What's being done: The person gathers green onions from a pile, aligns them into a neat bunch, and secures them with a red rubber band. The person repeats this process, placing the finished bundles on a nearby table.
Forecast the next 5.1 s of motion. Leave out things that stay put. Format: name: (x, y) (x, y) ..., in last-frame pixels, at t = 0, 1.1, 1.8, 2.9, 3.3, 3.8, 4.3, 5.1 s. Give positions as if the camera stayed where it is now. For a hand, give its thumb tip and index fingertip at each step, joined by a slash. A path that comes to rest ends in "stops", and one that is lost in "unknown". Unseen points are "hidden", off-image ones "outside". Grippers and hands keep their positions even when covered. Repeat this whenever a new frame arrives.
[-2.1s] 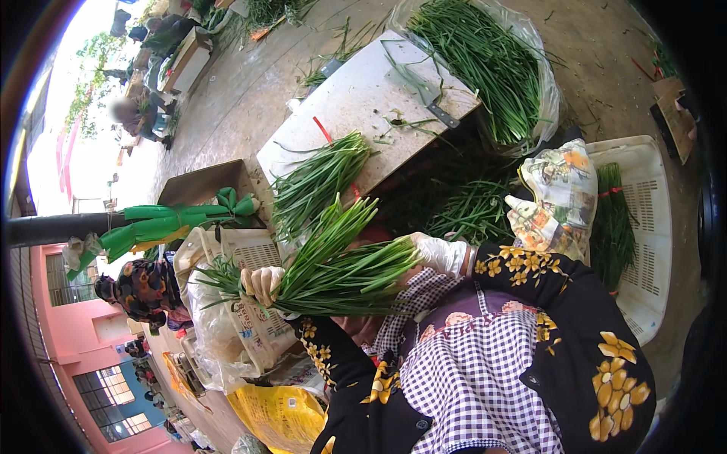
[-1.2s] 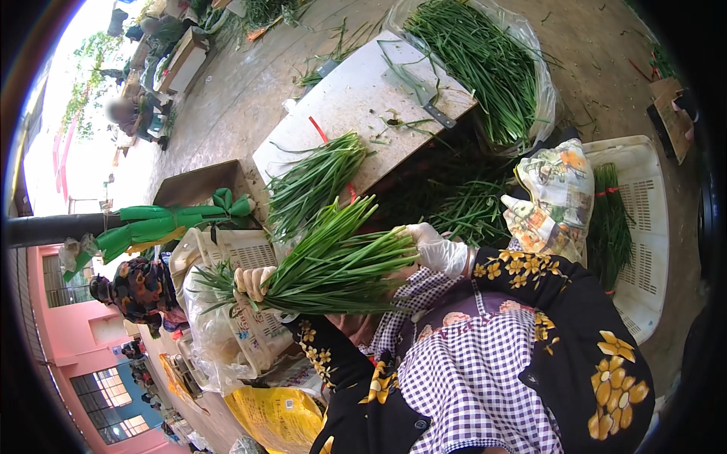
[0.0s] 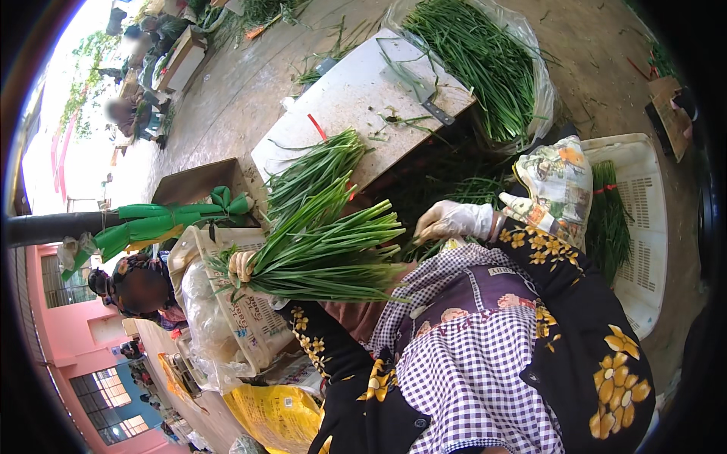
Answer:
bunch of green onions: (304, 263) (327, 284) (382, 156) (473, 125) (500, 109) (487, 128) (425, 139) (425, 144)
left hand: (234, 284)/(232, 274) (266, 306)/(276, 306) (366, 124)/(368, 118) (438, 221)/(437, 231) (432, 249)/(428, 247) (447, 206)/(434, 168) (443, 188)/(443, 181) (426, 192)/(434, 188)
right hand: (424, 239)/(424, 244) (400, 241)/(398, 216) (402, 223)/(384, 206) (487, 126)/(458, 114) (513, 110)/(492, 94) (510, 129)/(479, 116) (458, 128)/(438, 139) (446, 169)/(439, 174)

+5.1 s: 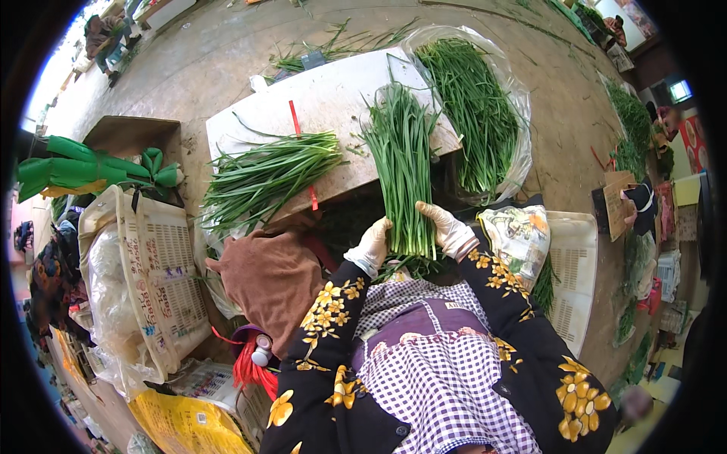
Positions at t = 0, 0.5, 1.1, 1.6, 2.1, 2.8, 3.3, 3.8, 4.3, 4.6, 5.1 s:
bunch of green onions: (404, 173) (404, 168) (403, 169) (405, 173) (407, 172) (413, 172) (411, 169) (404, 177) (391, 96) (422, 178) (439, 152)
left hand: (392, 221)/(400, 218) (393, 216)/(404, 216) (388, 222)/(396, 218) (400, 225)/(382, 224) (402, 221)/(410, 224) (393, 228)/(384, 223) (405, 215)/(410, 212) (410, 204)/(426, 203) (421, 116)/(425, 118) (458, 174)/(482, 182) (509, 192)/(503, 169)
right hand: (419, 204)/(407, 205) (412, 227)/(406, 219) (418, 228)/(410, 224) (417, 229)/(409, 221) (416, 234)/(410, 223) (430, 229)/(422, 223) (427, 239)/(426, 212) (426, 246)/(421, 217) (427, 159)/(426, 123) (494, 199)/(474, 179) (512, 215)/(511, 160)

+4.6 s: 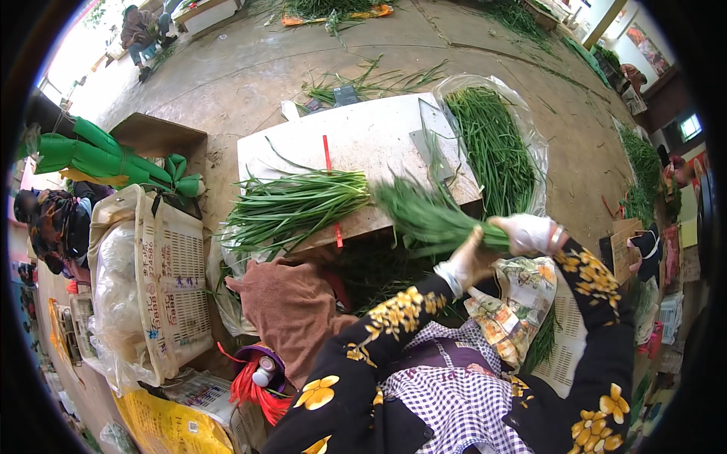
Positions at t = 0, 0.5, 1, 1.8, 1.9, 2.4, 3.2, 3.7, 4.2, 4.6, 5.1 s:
bunch of green onions: (443, 225) (464, 204) (404, 202) (413, 219) (412, 220) (411, 219) (426, 227) (440, 230) (408, 263) (394, 250) (356, 304)
left hand: (478, 224)/(498, 232) (525, 246)/(520, 223) (419, 233)/(425, 231) (407, 244)/(419, 242) (408, 244)/(420, 243) (431, 262)/(433, 254) (436, 271)/(444, 260) (431, 293)/(438, 281) (395, 327)/(402, 316) (373, 329)/(382, 313) (325, 391)/(340, 376)
right hand: (508, 249)/(491, 229) (524, 267)/(529, 216) (426, 260)/(418, 245) (439, 243)/(426, 246) (435, 246)/(424, 247) (408, 289)/(428, 246) (429, 266)/(434, 240) (484, 233)/(485, 205) (482, 235)/(481, 222) (495, 236)/(492, 232) (478, 261)/(478, 254)

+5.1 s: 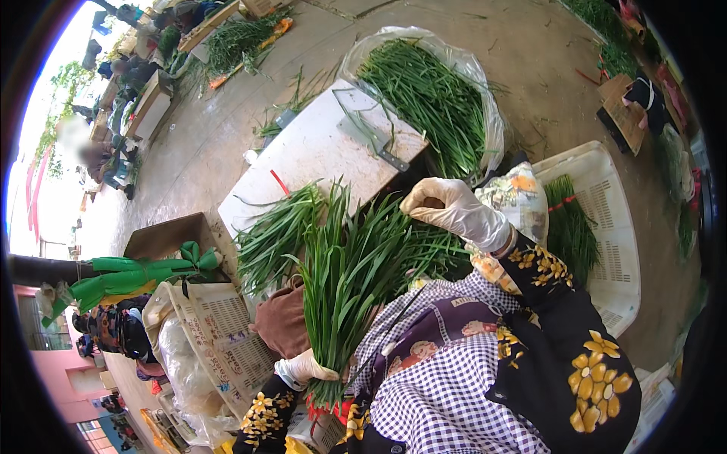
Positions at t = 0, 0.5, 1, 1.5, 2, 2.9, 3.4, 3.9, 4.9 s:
bunch of green onions: (341, 297) (349, 314) (347, 320) (348, 322) (347, 326) (356, 327) (359, 330) (365, 329) (375, 332)
left hand: (340, 380)/(353, 364) (353, 391)/(362, 377) (349, 395)/(360, 382) (349, 400)/(358, 386) (352, 398)/(367, 383) (362, 399)/(371, 378) (365, 397)/(373, 374) (366, 395)/(372, 368) (367, 392)/(367, 377)
right hand: (411, 215)/(410, 208) (396, 260)/(391, 257) (414, 233)/(413, 230) (398, 255)/(393, 248) (414, 238)/(416, 232) (397, 228)/(400, 226) (378, 320)/(371, 316) (396, 283)/(377, 269) (388, 260)/(377, 251)

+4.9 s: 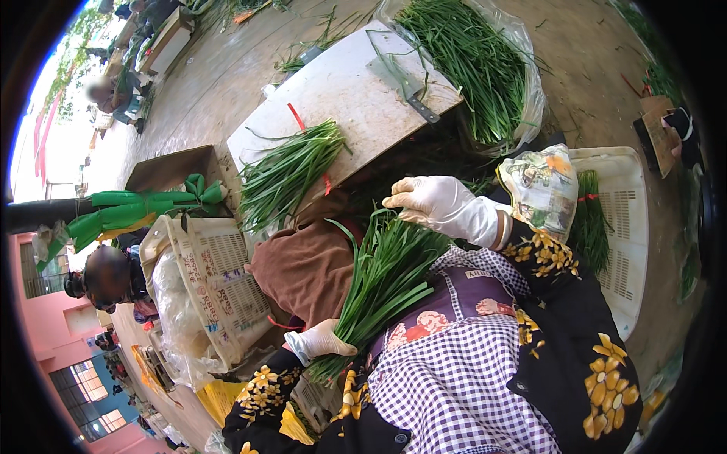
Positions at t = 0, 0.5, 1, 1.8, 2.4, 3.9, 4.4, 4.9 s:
right hand: (404, 215)/(394, 203) (417, 230)/(417, 224) (430, 198)/(428, 192) (414, 239)/(416, 227) (418, 223)/(402, 224) (394, 248)/(388, 239) (399, 230)/(392, 222) (390, 223)/(389, 217)

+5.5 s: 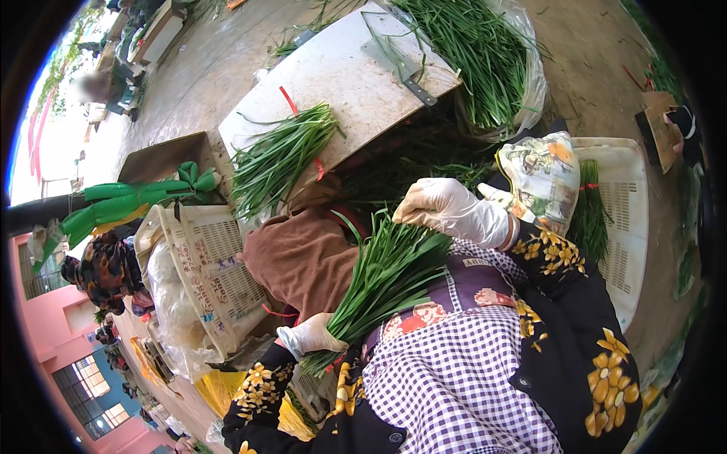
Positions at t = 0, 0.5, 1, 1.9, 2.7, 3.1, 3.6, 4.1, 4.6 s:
bunch of green onions: (375, 289) (374, 292) (356, 275) (295, 238) (330, 273) (324, 281) (318, 282) (321, 282) (326, 288)
left hand: (348, 348)/(351, 331) (349, 349)/(351, 333) (338, 352)/(345, 332) (302, 317)/(287, 303) (295, 315)/(282, 301) stops
right hand: (406, 231)/(401, 222) (392, 223)/(396, 218) (437, 164)/(437, 156) (433, 174)/(434, 171) (386, 230)/(390, 222) (354, 264)/(346, 251) (336, 266)/(335, 262) (340, 247)/(331, 244) (355, 248)/(336, 252)

